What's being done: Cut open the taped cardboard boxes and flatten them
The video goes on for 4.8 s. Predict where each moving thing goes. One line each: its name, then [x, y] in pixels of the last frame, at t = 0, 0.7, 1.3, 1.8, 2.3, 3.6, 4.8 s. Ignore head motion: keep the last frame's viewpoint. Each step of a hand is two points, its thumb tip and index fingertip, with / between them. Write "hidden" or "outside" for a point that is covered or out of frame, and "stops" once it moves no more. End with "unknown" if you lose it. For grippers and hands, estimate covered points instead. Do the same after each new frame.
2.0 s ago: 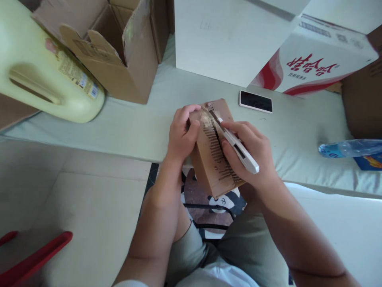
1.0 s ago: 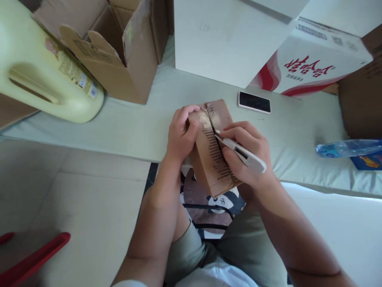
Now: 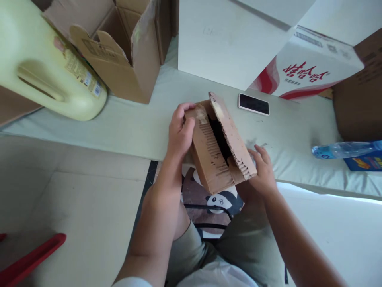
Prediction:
small brown cardboard box: [220, 145] [211, 128] [212, 127] [212, 125] [213, 124] [229, 142] [263, 178]
left hand: [193, 114]/[194, 109] [179, 109]/[181, 107] [189, 122]/[191, 124] [182, 117]/[186, 124] [187, 122]/[188, 138] unknown
right hand: [244, 165]/[245, 151] [233, 161]/[227, 147] [230, 160]/[239, 151] [235, 151]/[244, 145] [227, 154]/[246, 131] [301, 177]/[304, 160] unknown

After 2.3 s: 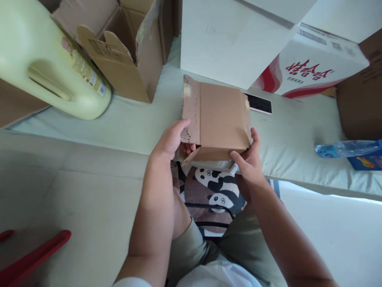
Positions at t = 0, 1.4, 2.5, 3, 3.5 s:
small brown cardboard box: [216, 122] [231, 140] [266, 176] [269, 179] [245, 201]
right hand: [229, 152]/[248, 129] [304, 173]/[308, 157] unknown

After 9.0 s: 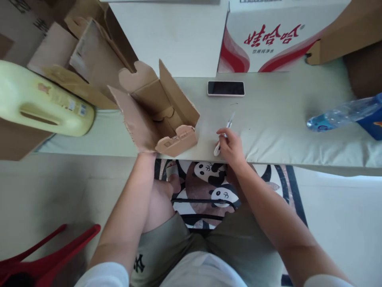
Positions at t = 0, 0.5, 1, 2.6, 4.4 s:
white utility knife: [223, 137] [235, 136] [261, 120] [236, 120] [270, 106]
small brown cardboard box: hidden [177, 114] [206, 132] [184, 87] [224, 142]
right hand: [221, 137]/[215, 135] [219, 146]/[221, 130] [238, 142]/[234, 134] [221, 132]/[215, 117] [301, 101]/[269, 113]

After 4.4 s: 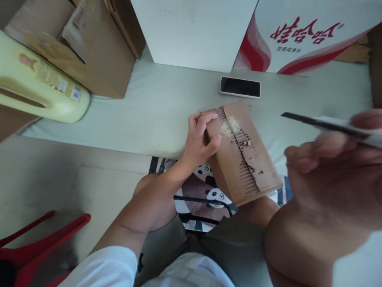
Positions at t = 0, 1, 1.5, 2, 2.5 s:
white utility knife: [343, 128] [282, 158] [272, 159] [281, 165] [280, 166]
small brown cardboard box: [240, 151] [233, 152] stops
right hand: outside/[320, 131] [252, 133]/[239, 134] [239, 138]/[233, 134] [247, 143]/[238, 142] [248, 145]/[238, 144]

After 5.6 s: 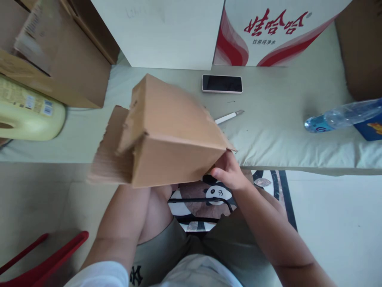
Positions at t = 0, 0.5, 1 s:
small brown cardboard box: [167, 136] [201, 124] [215, 108]
right hand: [211, 172]/[201, 140] [210, 174]/[212, 165] [215, 149]/[220, 150]

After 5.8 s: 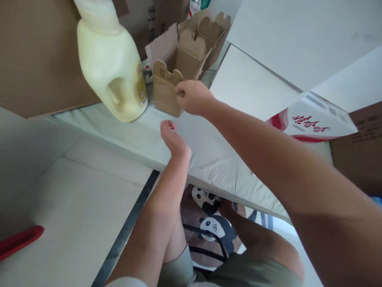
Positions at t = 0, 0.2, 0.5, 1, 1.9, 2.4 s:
small brown cardboard box: [174, 73] [198, 96] [246, 157] [266, 165] [278, 150] [266, 168]
left hand: [167, 125]/[171, 127] [151, 122]/[159, 124] [194, 116]/[210, 119] [253, 136]/[245, 138] unknown
right hand: [181, 98]/[178, 101] [214, 116]/[212, 119] [272, 182]/[279, 179] [291, 194]/[279, 178] [274, 198]/[271, 172] [287, 198]/[273, 181]

